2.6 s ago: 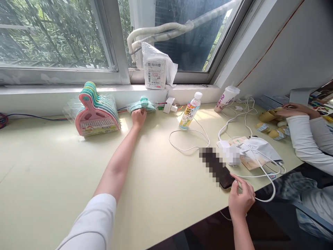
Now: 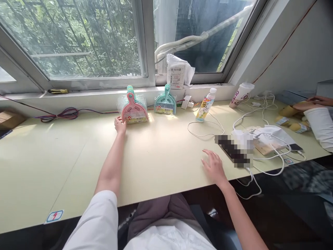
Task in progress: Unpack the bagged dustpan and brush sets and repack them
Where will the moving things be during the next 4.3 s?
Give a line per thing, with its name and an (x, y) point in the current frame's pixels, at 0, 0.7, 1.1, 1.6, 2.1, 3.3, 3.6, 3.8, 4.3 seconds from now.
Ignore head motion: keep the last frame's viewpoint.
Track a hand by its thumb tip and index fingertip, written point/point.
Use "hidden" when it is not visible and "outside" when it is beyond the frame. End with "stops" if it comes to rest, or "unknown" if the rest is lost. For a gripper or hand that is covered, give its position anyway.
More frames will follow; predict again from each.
pink dustpan: (134, 112) (134, 112) (133, 113) (134, 113) (135, 114) (138, 122) (139, 125) stops
small pink brush: (135, 112) (134, 113) (134, 114) (134, 114) (135, 115) (138, 124) (139, 126) stops
clear plastic bag: (134, 112) (133, 113) (133, 114) (134, 113) (135, 115) (138, 123) (139, 125) stops
colorful paper label card: (136, 119) (135, 121) (135, 122) (135, 123) (136, 123) (138, 132) (139, 134) stops
left hand: (127, 121)/(124, 116) (127, 125)/(124, 122) stops
right hand: (203, 159)/(202, 151) (167, 115)/(168, 112) (168, 114)/(169, 108) (168, 115)/(168, 109) (168, 114)/(168, 109) (172, 114)/(171, 108) (171, 114)/(170, 108) (167, 115)/(165, 111) (171, 106)/(177, 100)

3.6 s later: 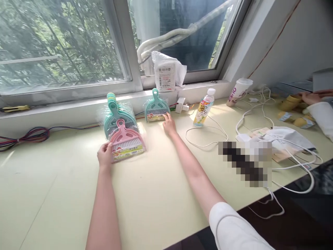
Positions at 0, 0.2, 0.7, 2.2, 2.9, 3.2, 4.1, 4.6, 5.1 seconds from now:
bagged teal dustpan and brush set: (157, 108) (156, 108) (156, 109) (148, 108) stops
pink dustpan: (126, 141) (126, 142) (125, 143) (127, 144) (131, 153) (130, 154) (133, 152) stops
small pink brush: (126, 142) (126, 144) (125, 145) (127, 145) (131, 152) stops
clear plastic bag: (126, 142) (126, 143) (125, 144) (127, 144) (131, 153) (130, 154) (133, 152) stops
colorful paper label card: (128, 152) (128, 153) (127, 155) (128, 154) (132, 162) (133, 161) (135, 160) stops
black smartphone: (243, 164) (243, 164) (243, 164) (243, 164) (244, 161) (242, 161) (216, 191) (215, 188) (216, 188)
left hand: (111, 143)/(111, 143) (112, 144)/(112, 144) (111, 143)/(112, 145) (117, 143)/(115, 142) (117, 158)/(116, 152) (116, 159)/(115, 153) (118, 155)/(116, 151) stops
right hand: (165, 122)/(162, 115) (160, 124)/(156, 118) (163, 112)/(169, 104) (211, 148)/(205, 143) (261, 173)/(263, 159) (244, 174)/(256, 161) (229, 198)/(224, 181) (220, 169)/(209, 172) (219, 168)/(209, 171)

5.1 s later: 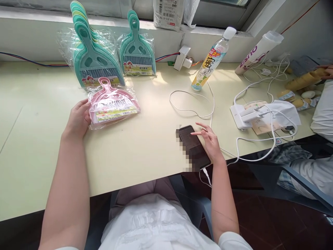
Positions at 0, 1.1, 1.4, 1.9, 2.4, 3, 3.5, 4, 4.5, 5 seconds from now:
pink dustpan: (112, 105) (113, 105) (113, 104) (113, 104) (119, 112) (112, 98) (114, 97) (122, 101) (124, 107) (129, 105)
small pink brush: (112, 103) (113, 103) (113, 103) (113, 103) (119, 111) (112, 98) (116, 97) (124, 101) (126, 107) (131, 105)
clear plastic bag: (112, 105) (113, 105) (113, 104) (112, 105) (117, 114) (107, 99) (109, 96) (110, 93) (87, 79) (25, 77)
colorful paper label card: (115, 113) (115, 113) (115, 113) (113, 114) (118, 125) (118, 109) (127, 105) (135, 112) (137, 114) (142, 112)
black smartphone: (194, 148) (194, 147) (195, 148) (193, 147) (215, 131) (220, 134) stops
left hand: (92, 103)/(93, 99) (91, 104)/(93, 99) (92, 103)/(92, 99) (91, 104)/(92, 99) (103, 117)/(106, 106) (106, 113)/(104, 106) (112, 115)/(111, 105) (98, 102)/(110, 97) (58, 92)/(66, 83) (34, 98)/(38, 97)
right hand: (203, 131)/(192, 133) (199, 138)/(198, 123) (198, 140)/(197, 124) (189, 163)/(210, 141) (211, 142)/(232, 129) (126, 115)/(123, 114) (137, 103)/(137, 105) (139, 104)/(139, 102) (137, 107)/(139, 103) (143, 105)/(145, 102)

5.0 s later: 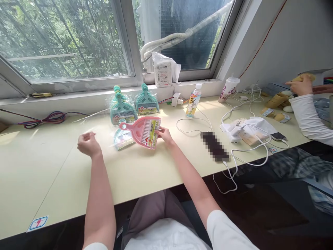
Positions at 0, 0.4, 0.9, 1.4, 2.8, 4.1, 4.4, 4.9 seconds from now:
pink dustpan: (144, 131) (149, 126) (152, 131) (149, 136) (158, 140) (158, 147) (165, 148) (164, 147)
small pink brush: (145, 131) (150, 127) (153, 132) (150, 137) (156, 142) (173, 145) (167, 150) (164, 151)
clear plastic bag: (94, 122) (87, 144) stops
colorful paper label card: (153, 133) (156, 131) (166, 127) (186, 128) (189, 125) stops
left hand: (93, 133)/(93, 133) (123, 127)/(120, 122) (143, 130)/(145, 130) (138, 131)/(142, 134) (147, 133)/(151, 129) (150, 140)/(148, 145) (149, 143)/(154, 140) (150, 144)/(154, 143)
right hand: (153, 130)/(154, 129) (157, 128)/(158, 127) (167, 125)/(165, 128) (185, 124)/(178, 123) (152, 134)/(155, 134) (168, 138)/(170, 137) (160, 142)/(161, 142) (156, 143)/(157, 145)

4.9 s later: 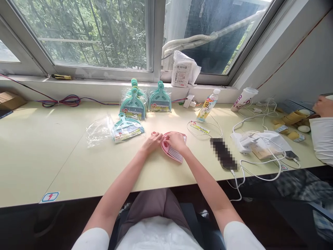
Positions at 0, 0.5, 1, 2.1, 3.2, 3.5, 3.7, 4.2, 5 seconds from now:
pink dustpan: (173, 145) (172, 146) (167, 136) (159, 130) (160, 131) (159, 128) (158, 128) (159, 128) (167, 125)
small pink brush: (173, 149) (172, 149) (164, 138) (160, 132) (160, 132) (159, 129) (158, 128) (159, 128) (167, 125)
colorful paper label card: (199, 128) (199, 128) (199, 128) (200, 126) (186, 127) (169, 127) (164, 129) (165, 133) (172, 130)
left hand: (160, 140)/(164, 140) (159, 140)/(163, 141) (162, 130)/(165, 126) (157, 131)/(156, 125) (157, 131)/(156, 125) (158, 130)/(158, 126) (157, 130)/(155, 125) (159, 133)/(156, 125) (126, 129)/(124, 122)
right hand: (166, 140)/(167, 142) (168, 139)/(168, 139) (165, 128)/(167, 127) (191, 126)/(195, 125) (181, 128)/(178, 128) (167, 132)/(162, 130) (159, 138)/(156, 136) (168, 130)/(170, 122) (171, 130)/(172, 128)

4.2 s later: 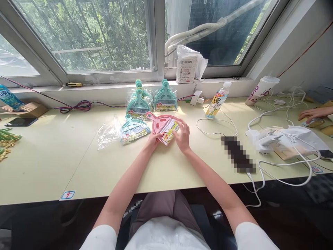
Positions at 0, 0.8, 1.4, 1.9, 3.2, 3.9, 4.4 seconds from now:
pink dustpan: (164, 128) (173, 124) (175, 124) (167, 131) (167, 126) stops
small pink brush: (164, 128) (173, 124) (175, 124) (167, 131) (167, 126) stops
clear plastic bag: (109, 133) (109, 133) (135, 123) (137, 129) (154, 115) (166, 123) (168, 124)
colorful paper label card: (171, 133) (179, 130) (181, 129) (175, 134) (174, 132) stops
left hand: (164, 133)/(162, 125) (133, 130)/(130, 123) (147, 128)/(148, 123) (142, 132)/(143, 131) (153, 126)/(154, 119) (164, 133)/(165, 125) (169, 135)/(166, 123)
right hand: (174, 129)/(176, 121) (177, 129)/(178, 127) (179, 129)/(180, 127) (173, 134)/(173, 131) stops

